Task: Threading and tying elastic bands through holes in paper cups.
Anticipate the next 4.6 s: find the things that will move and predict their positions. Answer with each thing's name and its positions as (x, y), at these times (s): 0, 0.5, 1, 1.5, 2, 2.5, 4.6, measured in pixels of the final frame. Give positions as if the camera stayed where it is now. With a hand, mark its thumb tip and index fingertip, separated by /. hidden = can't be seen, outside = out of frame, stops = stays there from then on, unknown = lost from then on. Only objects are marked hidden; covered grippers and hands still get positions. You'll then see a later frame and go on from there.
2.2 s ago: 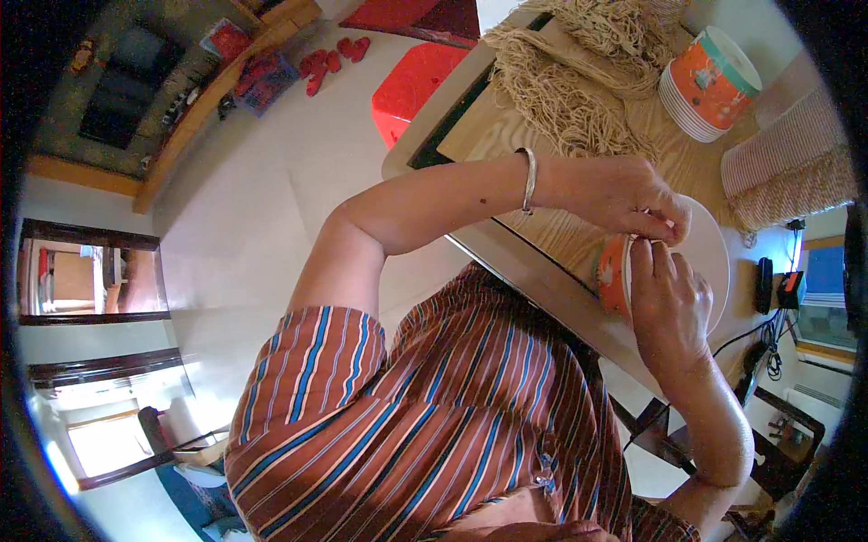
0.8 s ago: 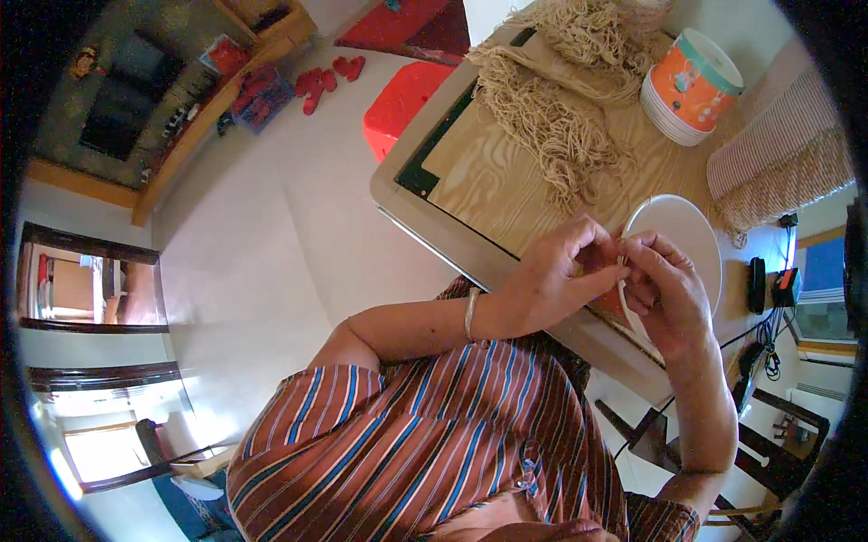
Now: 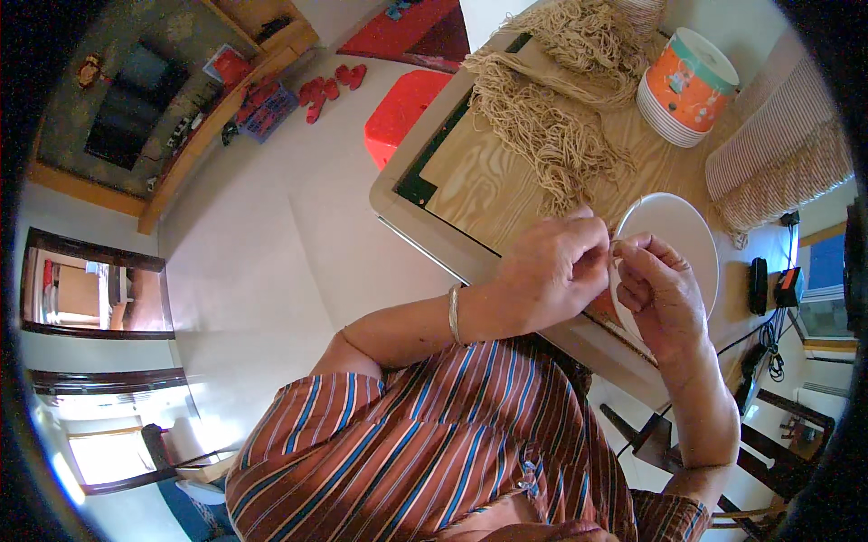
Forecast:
tan elastic band: (614, 244) (610, 247) (611, 246) (607, 247) (605, 252) (604, 261) (610, 255)
left hand: (603, 266)/(596, 252) (603, 267)/(600, 252) (569, 220)/(575, 211) (599, 251)/(590, 258) (599, 265)/(591, 265) (599, 278)/(592, 268) (598, 269)/(601, 253)
right hand: (630, 244)/(626, 253) (629, 242)/(626, 251) (627, 243)/(628, 253) (622, 254)/(617, 262) (631, 255)/(612, 258) (617, 264)/(609, 267) (616, 264)/(616, 262)

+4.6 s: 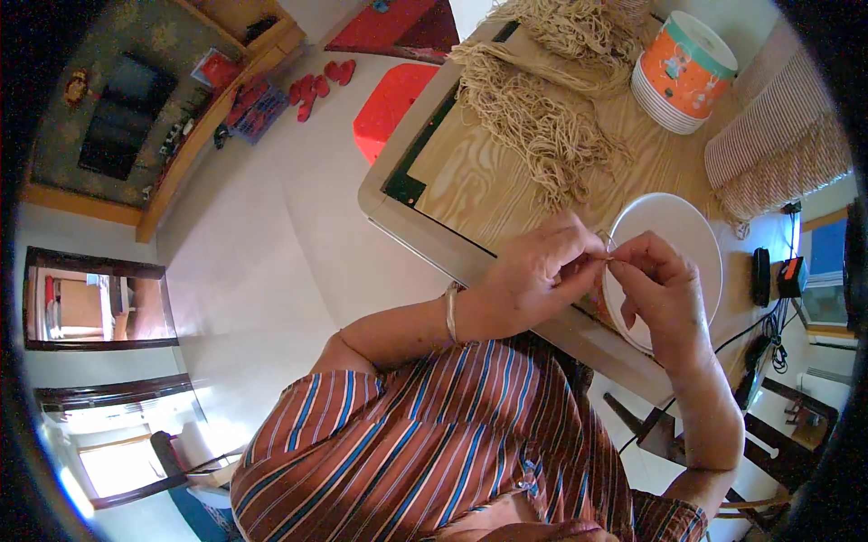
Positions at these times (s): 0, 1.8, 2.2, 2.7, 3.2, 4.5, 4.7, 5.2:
left hand: (595, 269)/(598, 253) (597, 273)/(598, 260) (597, 274)/(600, 259) (594, 275)/(592, 263) (589, 278)/(592, 265) (580, 257)/(586, 243) (565, 259)/(566, 247) (592, 274)/(588, 261)

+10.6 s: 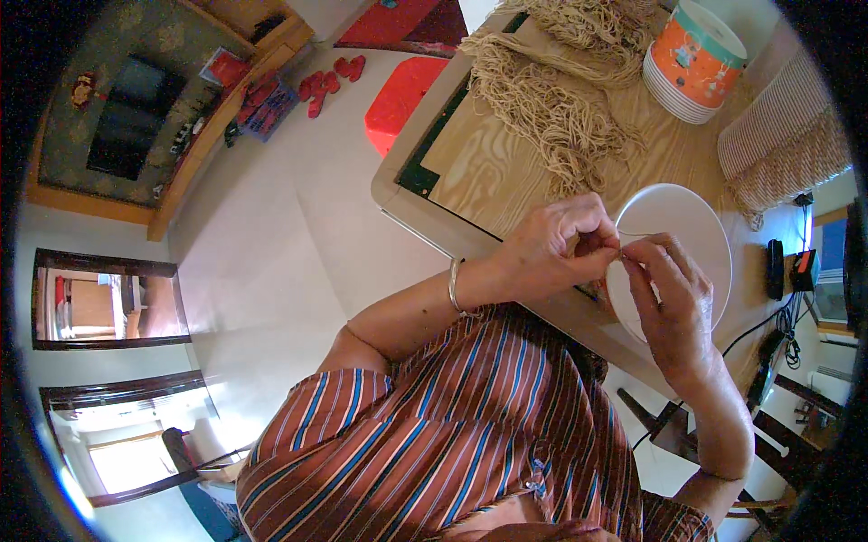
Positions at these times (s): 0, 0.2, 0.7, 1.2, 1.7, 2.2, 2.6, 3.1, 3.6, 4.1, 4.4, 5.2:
orange and white paper cup: (666, 263) (665, 263) (667, 268) (667, 267) (668, 269) (669, 272) (669, 273) (667, 272) (668, 273) (666, 277) (667, 278) (666, 287)
tan elastic band: (625, 237) (626, 236) (625, 247) (626, 251) (629, 249) (625, 258) (626, 260) (619, 267) (624, 262) (624, 263) stops

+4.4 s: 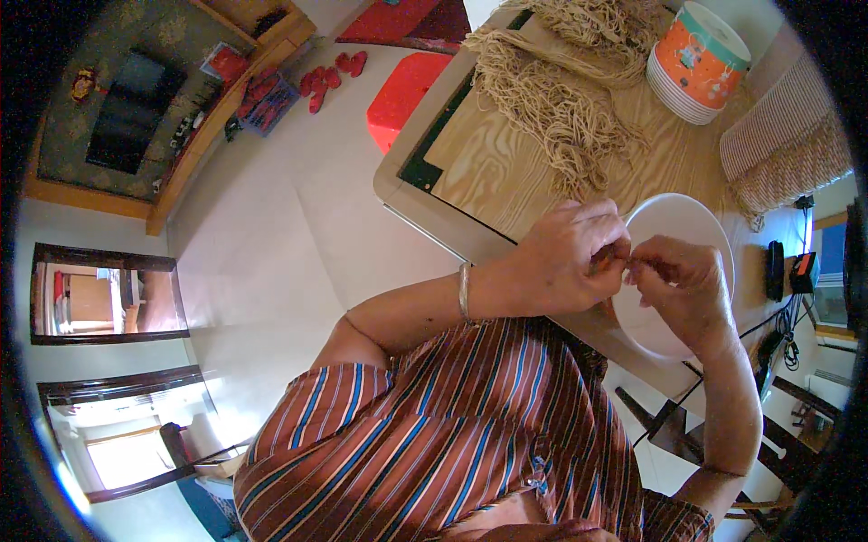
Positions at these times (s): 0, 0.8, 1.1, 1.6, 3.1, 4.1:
right hand: (639, 272)/(634, 267) (645, 270)/(644, 267) (652, 263)/(651, 270) (642, 271)/(648, 262) stops

